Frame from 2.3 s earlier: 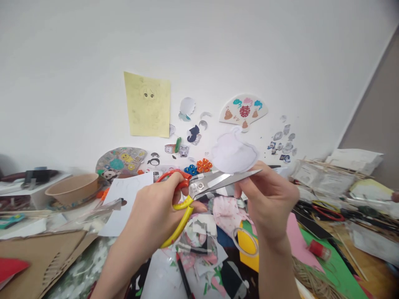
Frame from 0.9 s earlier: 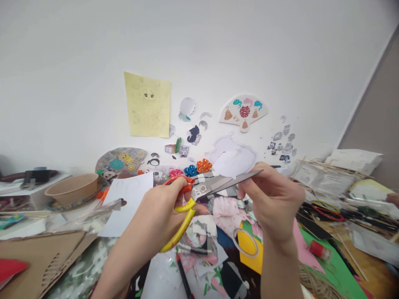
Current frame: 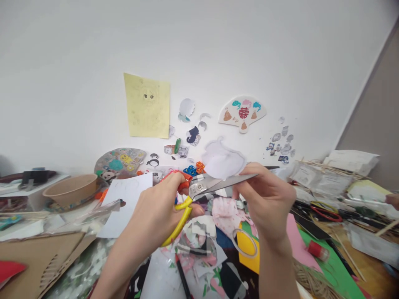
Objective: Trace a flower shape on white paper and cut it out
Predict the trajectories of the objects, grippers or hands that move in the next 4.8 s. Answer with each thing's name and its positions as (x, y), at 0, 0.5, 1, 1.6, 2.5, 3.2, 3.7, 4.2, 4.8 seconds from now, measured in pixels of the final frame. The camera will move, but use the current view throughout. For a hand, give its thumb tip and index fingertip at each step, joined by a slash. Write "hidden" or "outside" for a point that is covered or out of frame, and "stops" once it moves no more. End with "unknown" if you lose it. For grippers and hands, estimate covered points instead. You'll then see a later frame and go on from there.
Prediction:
white paper cutout: (224, 161) (218, 160) (221, 162) (223, 160) (223, 159) (224, 158) (227, 156) (230, 154) (227, 159)
left hand: (189, 204)/(183, 195) (201, 198)/(183, 195) (206, 199)/(186, 197) (206, 198)/(186, 200) (206, 197)/(185, 200) (207, 198)/(185, 200) (207, 197)/(186, 201) (208, 198)/(189, 204) (202, 200)/(183, 200)
right hand: (234, 178)/(236, 178) (228, 176)/(228, 182) (230, 177)/(231, 184) (232, 176)/(233, 182) (235, 175)/(237, 176) (237, 175)/(239, 177) (239, 173)/(240, 174) (240, 171)/(241, 176) (241, 171)/(243, 173)

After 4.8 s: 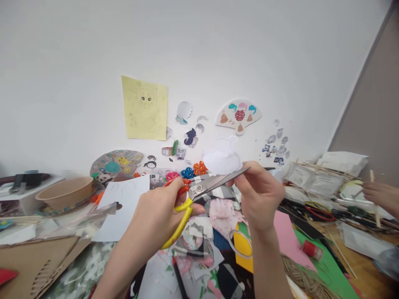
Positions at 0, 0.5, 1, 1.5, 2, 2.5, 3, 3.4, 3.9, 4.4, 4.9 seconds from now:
white paper cutout: (222, 160) (215, 161) (215, 160) (216, 157) (219, 157) (218, 156) (222, 154) (223, 154) (222, 153) (221, 155) (227, 150)
left hand: (199, 202)/(180, 201) (200, 197)/(180, 199) (198, 199)/(180, 199) (203, 197)/(181, 200) (206, 197)/(183, 203) (205, 195)/(183, 201) (207, 197)/(184, 203) (207, 201)/(184, 205) (201, 201)/(181, 204) (192, 202)/(178, 200) (198, 197)/(177, 202)
right hand: (235, 172)/(236, 174) (226, 176)/(228, 180) (227, 175)/(228, 178) (227, 174)/(228, 175) (230, 174)/(230, 176) (231, 172)/(231, 175) (235, 171)/(235, 173) stops

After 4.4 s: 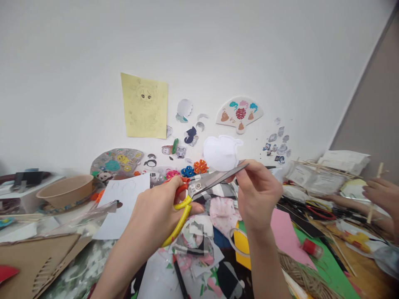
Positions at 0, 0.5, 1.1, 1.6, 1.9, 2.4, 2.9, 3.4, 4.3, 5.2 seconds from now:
white paper cutout: (221, 153) (228, 148) (227, 149) (235, 147) (237, 146) (238, 145) (240, 146) (239, 147) (237, 153) (232, 154)
left hand: (192, 201)/(178, 199) (199, 196)/(177, 201) (200, 195)/(178, 201) (204, 195)/(183, 203) (203, 198)/(183, 203) (199, 198)/(181, 202) (200, 199)/(180, 202) (198, 199)/(179, 203) (198, 199)/(179, 205) (188, 204)/(178, 200)

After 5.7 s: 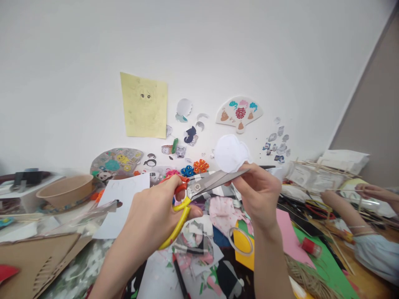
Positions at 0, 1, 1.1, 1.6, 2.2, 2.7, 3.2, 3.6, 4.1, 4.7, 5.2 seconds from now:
white paper cutout: (231, 154) (220, 157) (220, 158) (218, 160) (218, 161) (220, 161) (221, 159) (222, 157) (223, 156) (221, 162) (221, 161)
left hand: (186, 203)/(178, 198) (195, 198)/(180, 193) (197, 198)/(180, 194) (194, 195)/(178, 194) (201, 200)/(177, 201) (202, 200)/(178, 202) (200, 200)/(177, 203) (200, 197)/(176, 202) (199, 196)/(176, 203) (192, 204)/(172, 202) (190, 203)/(176, 200)
right hand: (230, 176)/(233, 174) (220, 178)/(220, 184) (219, 179)/(220, 185) (220, 180)/(220, 183) (222, 181)/(222, 185) (223, 180)/(225, 185) (222, 179)/(222, 184) (221, 180)/(222, 181) (221, 177)/(221, 178) (222, 183)/(222, 187) (224, 181)/(224, 188)

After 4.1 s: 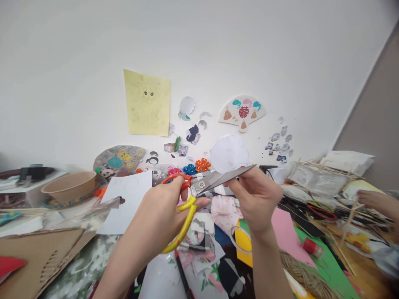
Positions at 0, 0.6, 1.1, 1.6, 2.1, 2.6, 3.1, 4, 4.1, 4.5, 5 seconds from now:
left hand: (204, 194)/(181, 200) (197, 202)/(177, 200) (194, 201)/(181, 197) (194, 201)/(179, 201) (206, 198)/(179, 201) (202, 198)/(179, 200) (208, 198)/(181, 201) (201, 191)/(179, 198) (200, 191)/(179, 198) stops
right hand: (226, 176)/(227, 177) (227, 182)/(227, 185) (230, 180)/(230, 187) (229, 181)/(228, 186) (229, 178)/(228, 178) (230, 176)/(232, 176) (232, 174)/(236, 175) (230, 169)/(230, 172) stops

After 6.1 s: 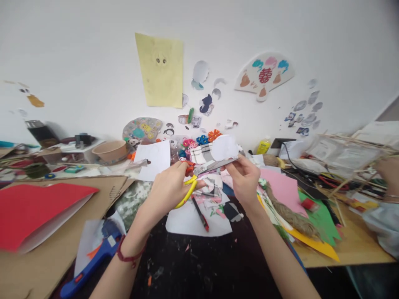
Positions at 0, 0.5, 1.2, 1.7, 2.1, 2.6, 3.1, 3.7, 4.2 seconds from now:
red and yellow handled scissors: (199, 169) (196, 187) (196, 190) stops
white paper cutout: (224, 149) (215, 167) (210, 173) stops
left hand: (200, 177)/(190, 174) (193, 196)/(188, 192) (197, 196)/(188, 196) (200, 199)/(187, 201) stops
right hand: (225, 161)/(224, 160) (216, 177)/(214, 179) (212, 183)/(211, 182) (212, 183)/(211, 182) (212, 184)/(211, 183) (212, 184)/(211, 184) (212, 184)/(212, 184) (217, 183)/(213, 186) (217, 183)/(213, 186)

